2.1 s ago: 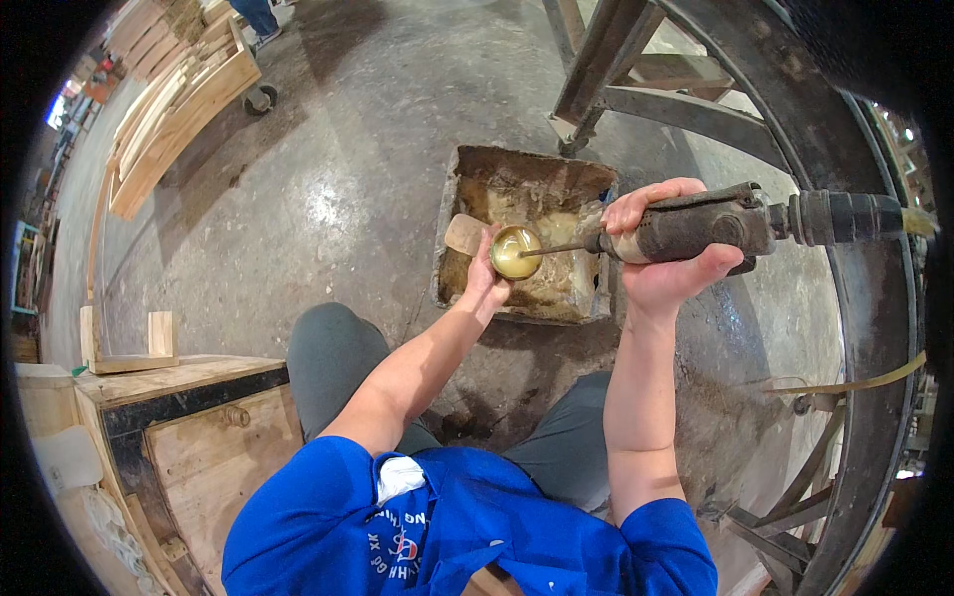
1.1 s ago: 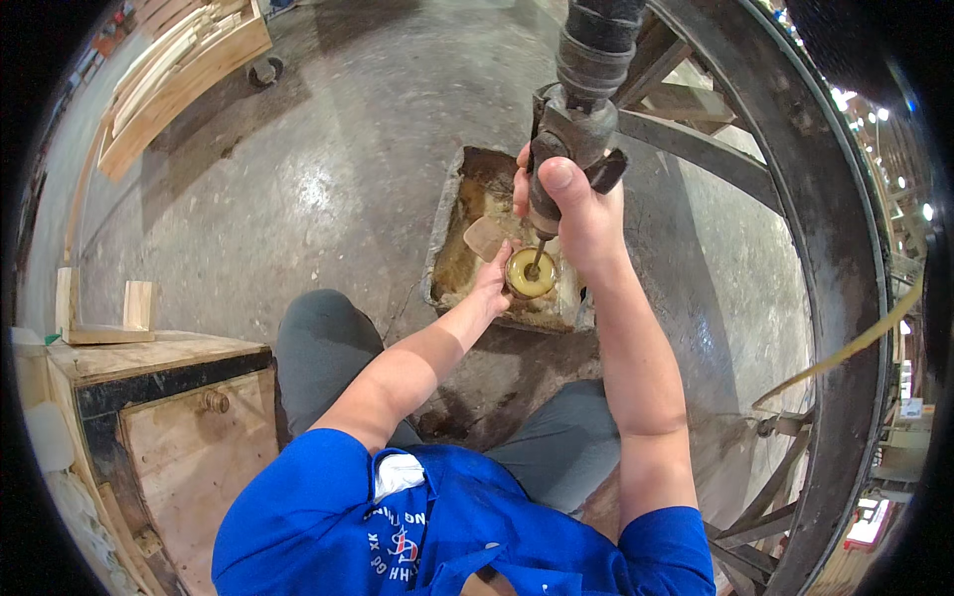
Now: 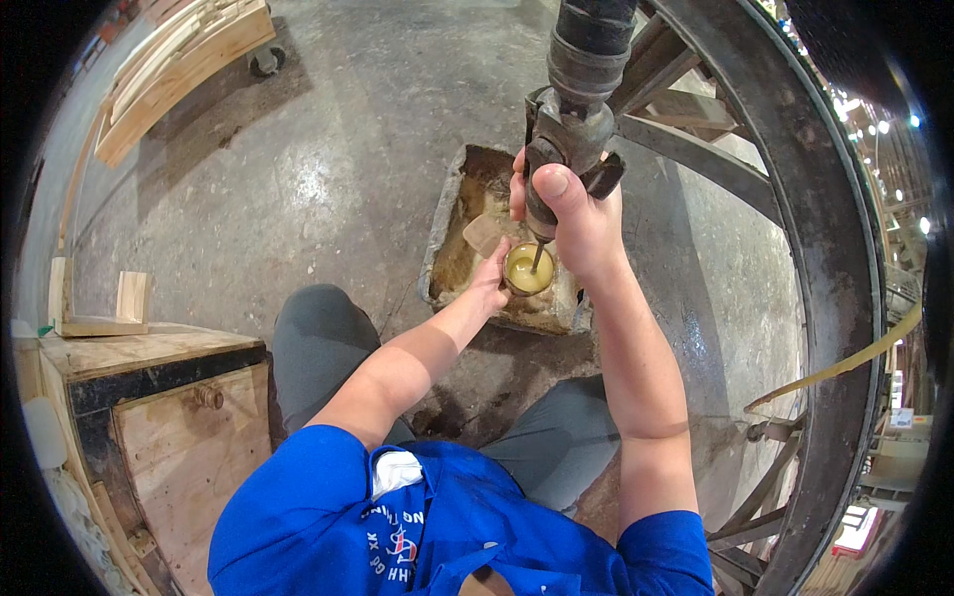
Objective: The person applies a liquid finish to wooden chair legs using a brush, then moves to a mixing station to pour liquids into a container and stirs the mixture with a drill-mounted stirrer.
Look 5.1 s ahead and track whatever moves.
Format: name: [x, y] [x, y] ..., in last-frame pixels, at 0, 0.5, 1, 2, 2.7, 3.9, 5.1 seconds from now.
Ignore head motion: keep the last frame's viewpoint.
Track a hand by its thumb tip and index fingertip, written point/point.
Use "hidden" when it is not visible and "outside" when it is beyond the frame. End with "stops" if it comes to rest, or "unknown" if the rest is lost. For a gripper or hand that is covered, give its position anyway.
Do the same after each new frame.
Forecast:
pneumatic drill with stirring rod: [563, 149] [564, 151] [584, 151] [646, 191] [664, 203] [680, 202] [545, 280]
small round mixing cup: [529, 270] [529, 272] [529, 273] [519, 259] [516, 253] [517, 255] [505, 253]
left hand: [505, 236]/[519, 240] [509, 238]/[524, 242] [511, 238]/[524, 240] [491, 228]/[505, 229] [486, 224]/[500, 224] stops
right hand: [535, 165]/[520, 161] [536, 170]/[519, 163] [563, 172]/[534, 158] [668, 203]/[603, 172] [700, 224]/[626, 179] [722, 228]/[633, 175] [683, 222]/[609, 170]

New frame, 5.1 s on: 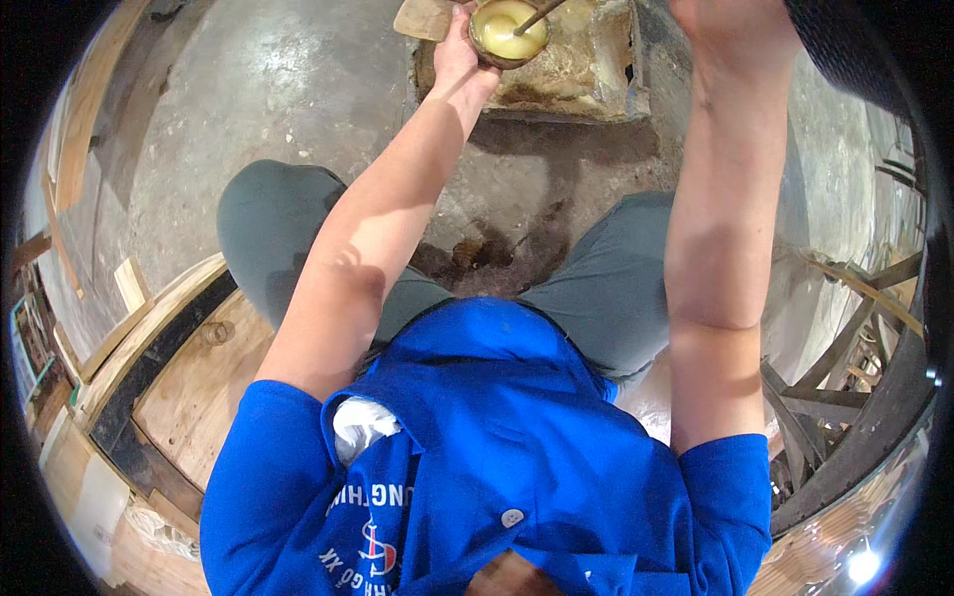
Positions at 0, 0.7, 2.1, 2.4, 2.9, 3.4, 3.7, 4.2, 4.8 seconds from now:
small round mixing cup: [508, 31] [509, 37] [517, 58] [533, 52] [532, 50] [530, 49] [521, 51] [519, 58] [521, 49]
left hand: [458, 5]/[480, 3] [461, 7]/[487, 5] [470, 26]/[492, 25] [479, 21]/[505, 23] [483, 17]/[502, 15] [479, 17]/[500, 17] [476, 17]/[494, 17] [475, 25]/[495, 23] [471, 16]/[491, 15]

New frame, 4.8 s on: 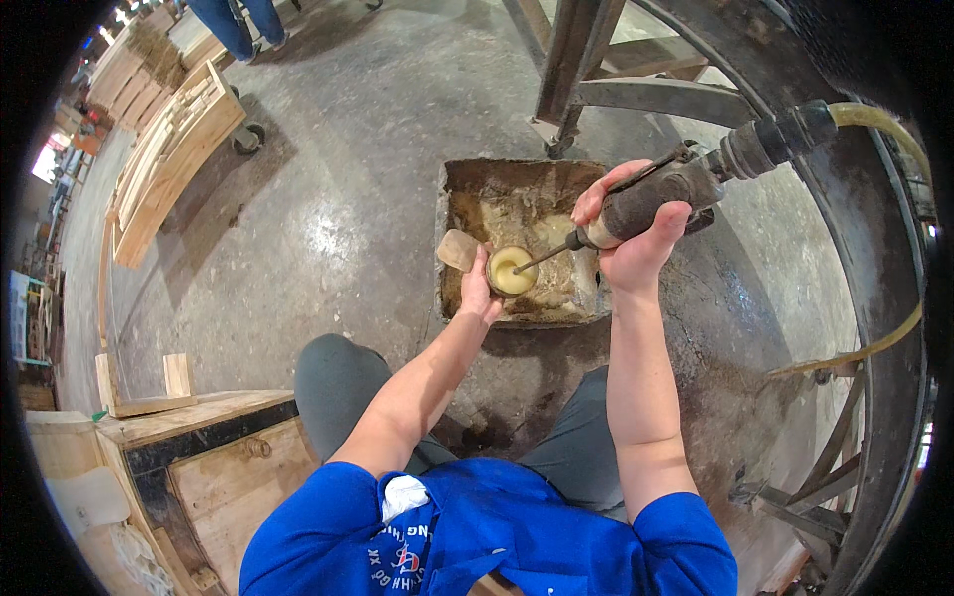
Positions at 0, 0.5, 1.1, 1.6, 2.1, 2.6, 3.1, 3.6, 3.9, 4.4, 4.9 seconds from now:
small round mixing cup: [513, 271] [495, 254] [487, 250] stops
left hand: [479, 246]/[492, 243] [455, 235]/[468, 227] stops
right hand: [693, 215]/[609, 183] [714, 230]/[628, 181] [716, 229]/[638, 181] [708, 228]/[631, 178] [709, 225]/[635, 178] [702, 215]/[631, 164] [701, 210]/[631, 164] [706, 214]/[635, 166] [710, 215]/[636, 165] unknown

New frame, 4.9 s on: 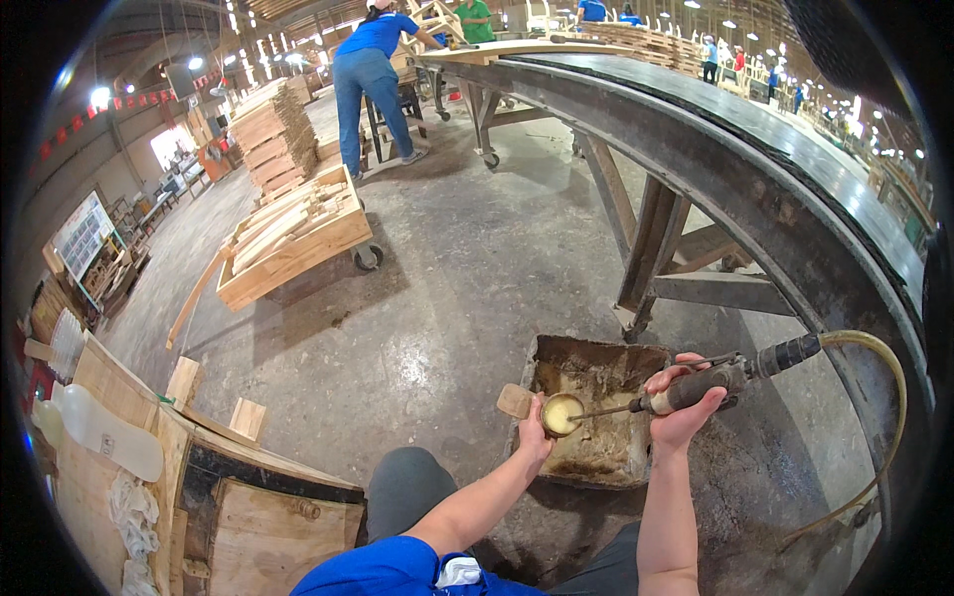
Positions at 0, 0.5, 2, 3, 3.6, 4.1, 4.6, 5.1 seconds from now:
small round mixing cup: [562, 414] [562, 416] [565, 420] [572, 419] [568, 426] [574, 432] stops
left hand: [534, 396]/[545, 391] [535, 396]/[547, 391] [538, 398]/[547, 395] [542, 399]/[552, 396] [541, 405]/[553, 403] [552, 410]/[565, 409] stops
right hand: [727, 395]/[682, 359] [725, 397]/[680, 359] [716, 393]/[672, 358] [718, 394]/[675, 358] [712, 394]/[666, 364] [703, 395]/[666, 370] [706, 395]/[669, 369] [714, 392]/[675, 367]

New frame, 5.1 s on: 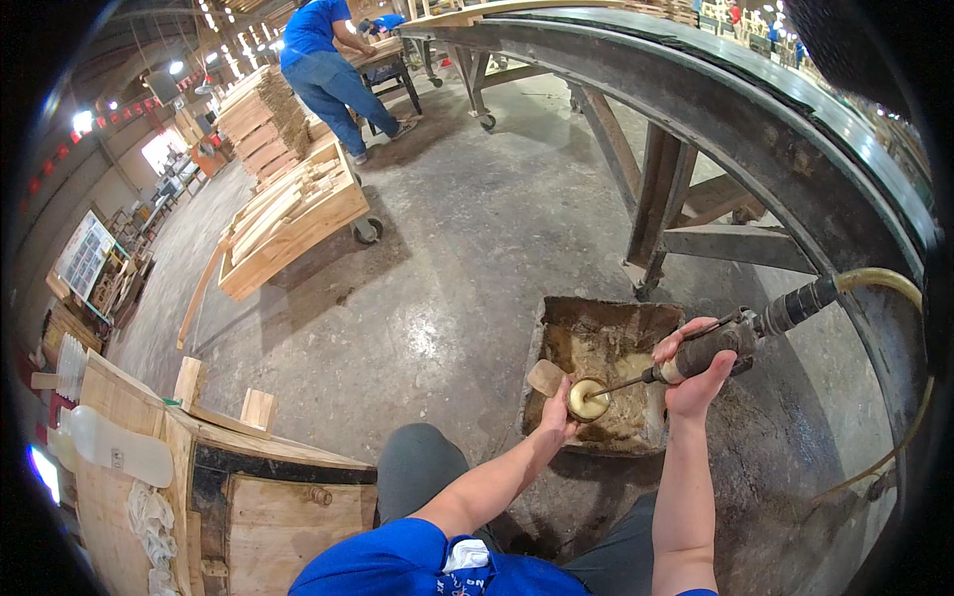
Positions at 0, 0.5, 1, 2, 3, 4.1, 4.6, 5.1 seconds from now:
pneumatic drill with stirring rod: [710, 349] [711, 347] [712, 353] [707, 351] [705, 348] [704, 342] [689, 346] [695, 349]
right hand: [734, 360]/[690, 330] [736, 358]/[692, 329] [735, 361]/[690, 328] [730, 363]/[684, 325] [726, 364]/[680, 325] [715, 356]/[675, 328] [699, 361]/[662, 331] [701, 360]/[658, 334]

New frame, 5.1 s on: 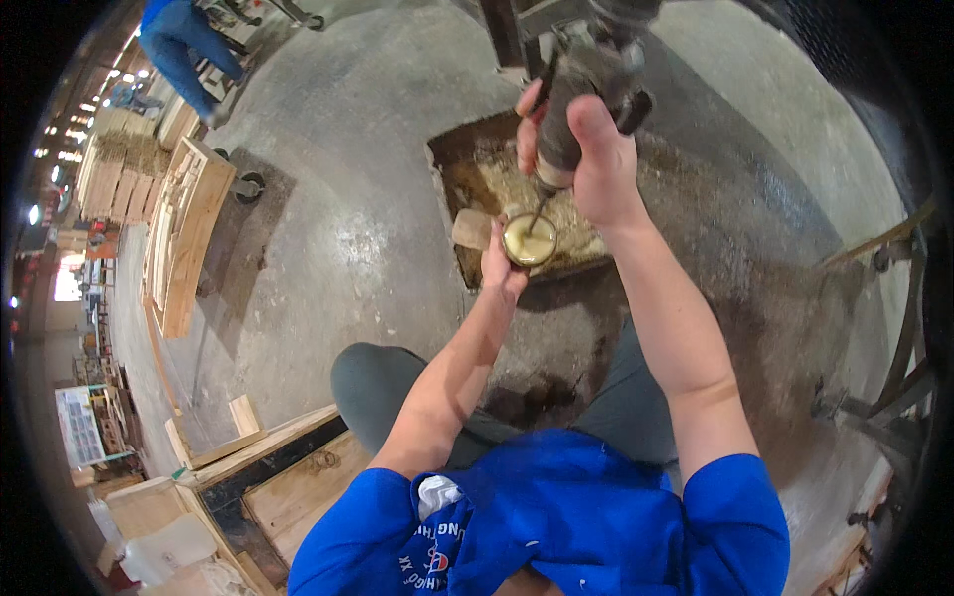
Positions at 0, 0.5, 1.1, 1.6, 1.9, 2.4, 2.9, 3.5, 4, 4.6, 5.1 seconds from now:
pneumatic drill with stirring rod: [578, 101] [571, 125] [603, 101] [609, 95] [618, 95] [619, 92] [611, 94] stops
small round mixing cup: [529, 240] [522, 236] [536, 241] [527, 237] [532, 238] [510, 231] stops
left hand: [492, 221]/[508, 213] [488, 218]/[504, 211] [497, 220]/[509, 215] [492, 218]/[504, 213] [492, 217]/[506, 212] [472, 216]/[485, 206] stops
right hand: [585, 105]/[522, 107] [580, 70]/[542, 98] [627, 84]/[565, 95] [640, 86]/[577, 91] [641, 82]/[576, 85] [656, 71]/[577, 80] [646, 77]/[570, 85] [638, 83]/[563, 89] [632, 88]/[560, 91] [637, 89]/[559, 91] [641, 87]/[559, 91]

